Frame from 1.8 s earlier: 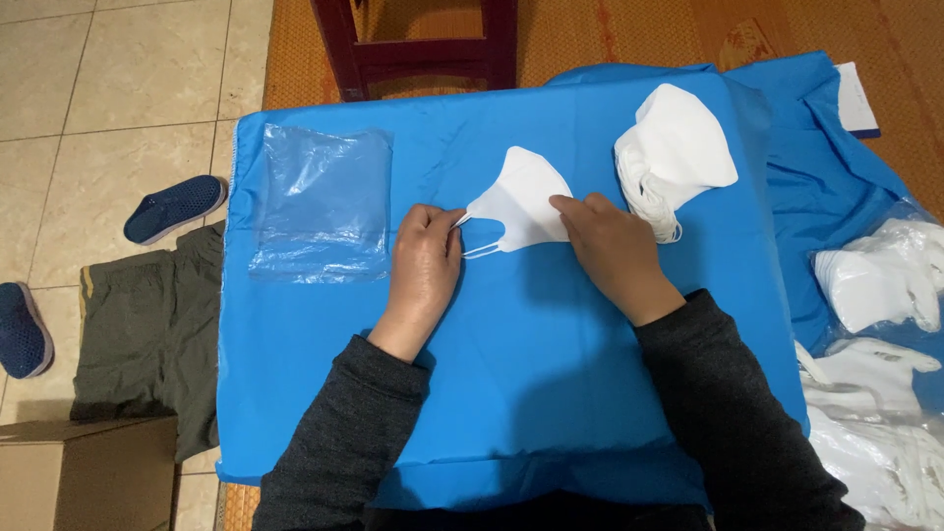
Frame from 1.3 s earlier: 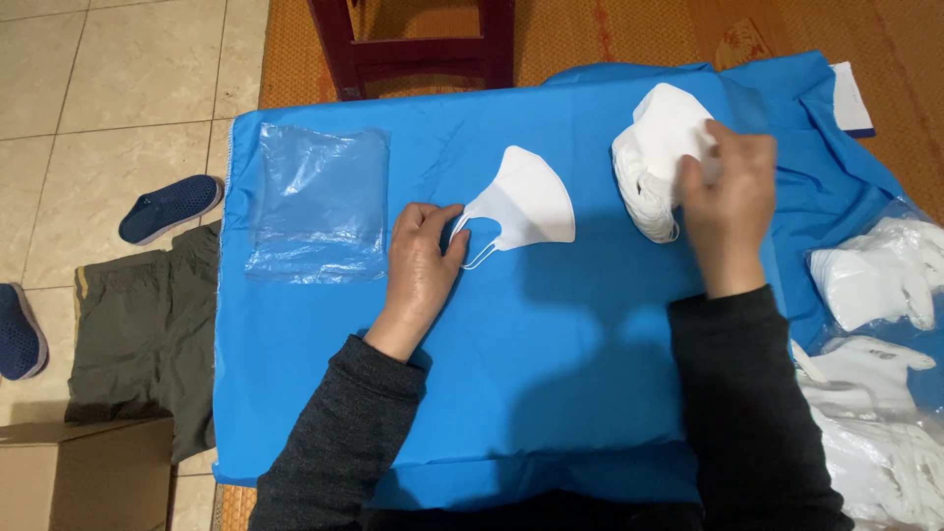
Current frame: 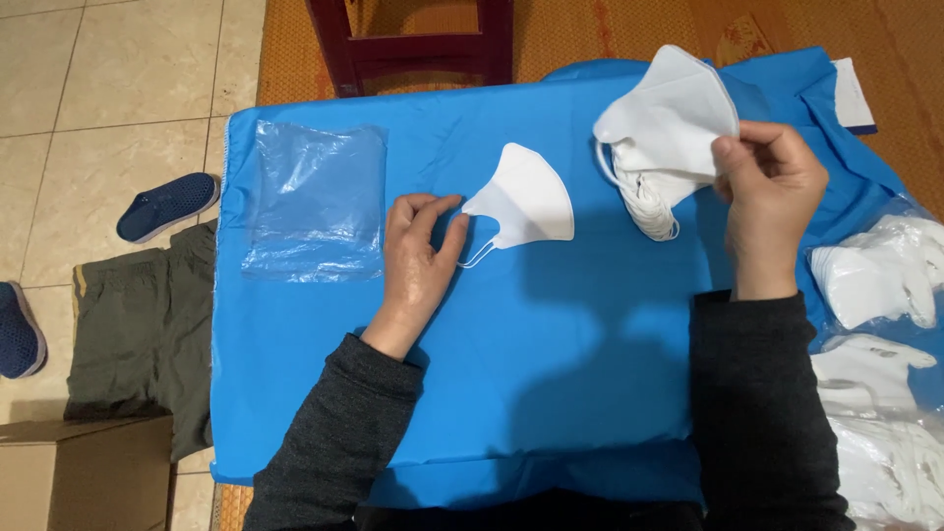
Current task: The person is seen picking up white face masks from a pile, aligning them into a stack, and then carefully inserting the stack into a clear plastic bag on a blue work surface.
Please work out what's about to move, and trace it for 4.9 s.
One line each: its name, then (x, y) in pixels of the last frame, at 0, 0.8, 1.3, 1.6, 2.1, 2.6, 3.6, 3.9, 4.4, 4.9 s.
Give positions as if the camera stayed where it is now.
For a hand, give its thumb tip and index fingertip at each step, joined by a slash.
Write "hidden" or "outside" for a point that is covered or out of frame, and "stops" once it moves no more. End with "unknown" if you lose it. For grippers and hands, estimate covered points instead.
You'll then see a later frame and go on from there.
white face mask: (673, 118) (527, 190) (523, 194) (525, 193) (527, 194) (527, 194) (527, 194) (527, 194) hidden hidden
white face mask: hidden (681, 135) (681, 135) (681, 135) (681, 135) (678, 132) (676, 129) (643, 133) (523, 186) (521, 193)
left hand: (464, 220)/(458, 195) (457, 233)/(465, 203) (447, 230)/(458, 207) (455, 230)/(457, 203) (469, 226)/(454, 192) (467, 226)/(455, 192) (466, 226)/(458, 198) (487, 230)/(466, 179) (453, 222)/(455, 189) (457, 230)/(460, 204)
right hand: (719, 138)/(727, 137) (569, 211)/(562, 175) (568, 211)/(554, 191) (571, 210)/(559, 196) (712, 154)/(736, 120) (693, 163)/(730, 130) (713, 152)/(726, 133) (691, 157)/(707, 147) (571, 203)/(572, 164) (564, 211)/(551, 194)

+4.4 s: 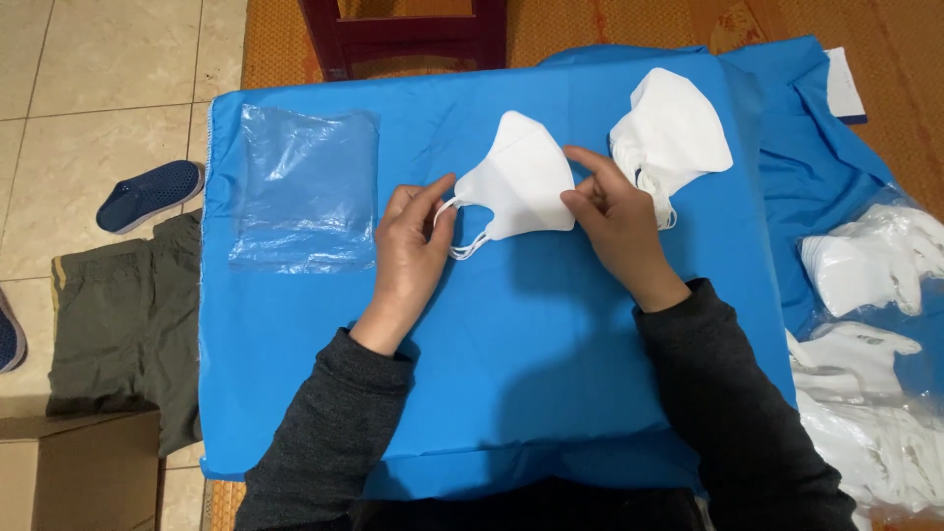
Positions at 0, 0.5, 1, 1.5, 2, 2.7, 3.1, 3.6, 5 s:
white face mask: (679, 125) (679, 125) (679, 125) (679, 125) (675, 121) (672, 120) (659, 109) (529, 177) (523, 184)
left hand: (449, 212)/(451, 178) (453, 221)/(455, 194) (459, 219)/(450, 186) (466, 212)/(449, 177) (465, 211)/(450, 177) (465, 212)/(449, 177) (479, 216)/(455, 167) (457, 213)/(446, 169) (467, 213)/(451, 179)
right hand: (569, 193)/(569, 153) (561, 201)/(548, 183) (587, 184)/(576, 164) (695, 152)/(742, 111) (695, 158)/(727, 125) (702, 153)/(723, 109) (704, 139)/(709, 134) (570, 198)/(576, 148) (689, 155)/(735, 116)

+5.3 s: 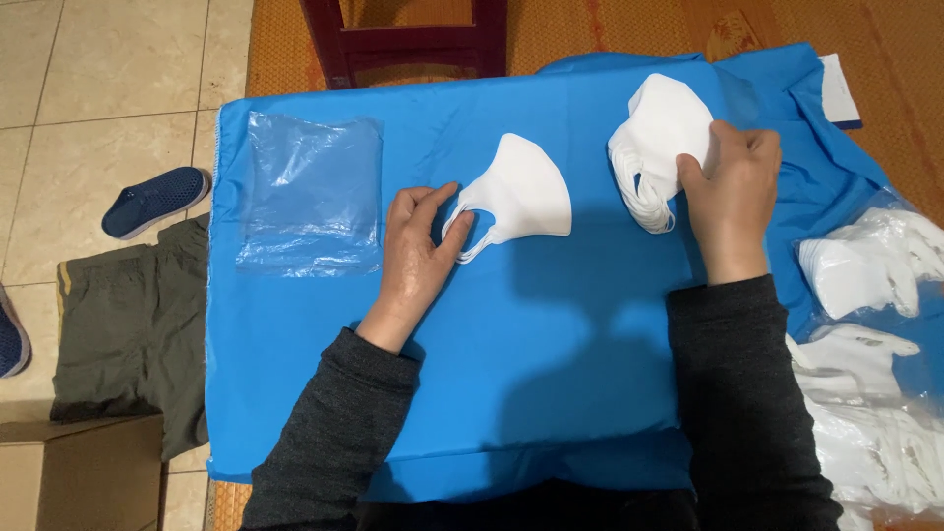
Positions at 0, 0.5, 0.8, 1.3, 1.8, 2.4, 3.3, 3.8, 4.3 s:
white face mask: (667, 128) (669, 127) (669, 126) (637, 125) (530, 178) (517, 189) stops
right hand: (685, 159)/(719, 123) (683, 164)/(724, 121) (689, 161)/(723, 120) (689, 153)/(694, 148) (587, 192)/(590, 150) (562, 208)/(548, 191) (550, 231)/(550, 185) (680, 162)/(728, 120) (673, 165)/(724, 122)

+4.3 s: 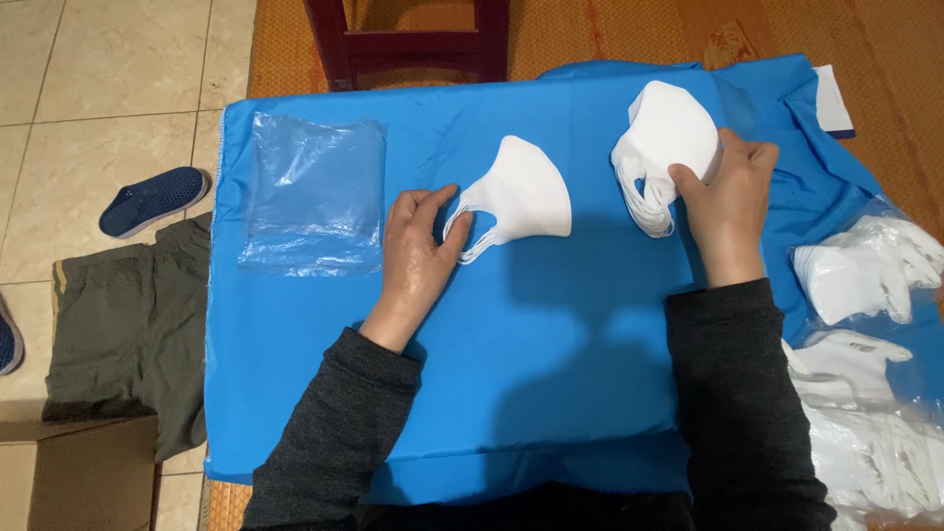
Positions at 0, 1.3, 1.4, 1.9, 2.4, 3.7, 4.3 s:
white face mask: (671, 134) (627, 140) (589, 161) (529, 178) (522, 189) stops
left hand: (467, 216)/(452, 185) (473, 217)/(456, 170) (493, 234)/(459, 160) (454, 214)/(451, 176) (456, 230)/(456, 196) (468, 225)/(455, 192) (467, 225)/(455, 193)
right hand: (674, 172)/(724, 130) (672, 161)/(674, 161) (639, 176)/(641, 168) (575, 197)/(579, 156) (562, 205)/(551, 184) (672, 173)/(712, 135) (683, 170)/(731, 138)

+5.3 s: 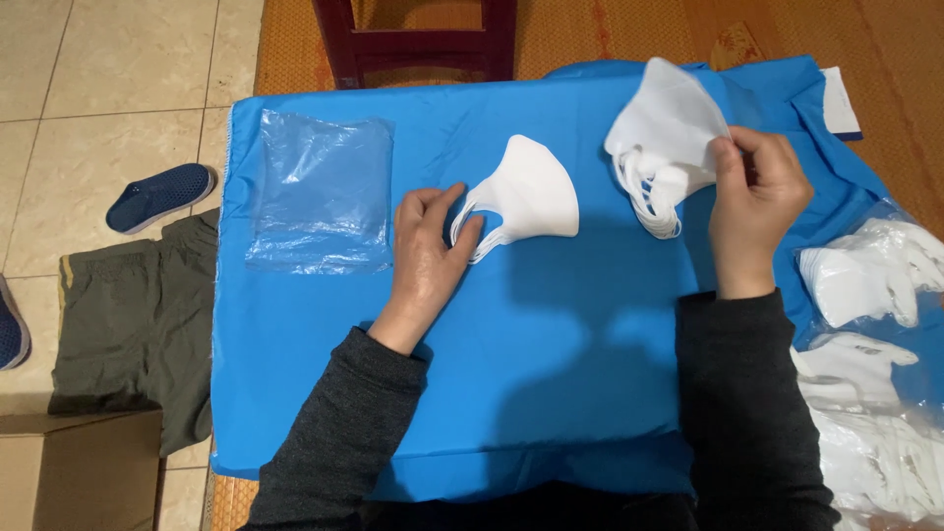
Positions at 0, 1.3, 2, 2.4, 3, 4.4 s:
white face mask: (668, 118) (527, 187) (531, 186) (531, 186) (531, 186) hidden
white face mask: hidden (681, 140) (681, 140) (679, 136) (676, 135) (539, 176)
right hand: (722, 143)/(719, 140) (569, 206)/(553, 190) (708, 159)/(746, 119) (698, 168)/(733, 136) (701, 170)/(725, 130) (586, 198)/(591, 159)

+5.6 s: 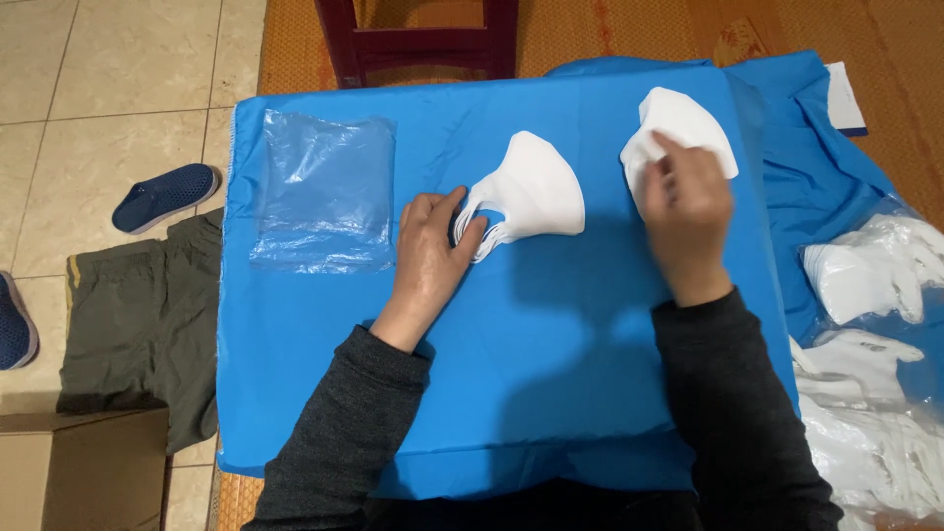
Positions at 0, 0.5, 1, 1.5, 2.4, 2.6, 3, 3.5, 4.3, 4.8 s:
white face mask: (683, 127) (683, 127) (680, 133) (676, 117) (537, 180) stops
right hand: (651, 161)/(652, 140) (684, 165)/(730, 128) (688, 167)/(732, 126) (728, 140)/(729, 138) (583, 197)/(586, 161) (578, 198)/(577, 167) (572, 198)/(567, 172) (575, 202)/(566, 179) (695, 169)/(739, 135) (716, 162)/(729, 156)

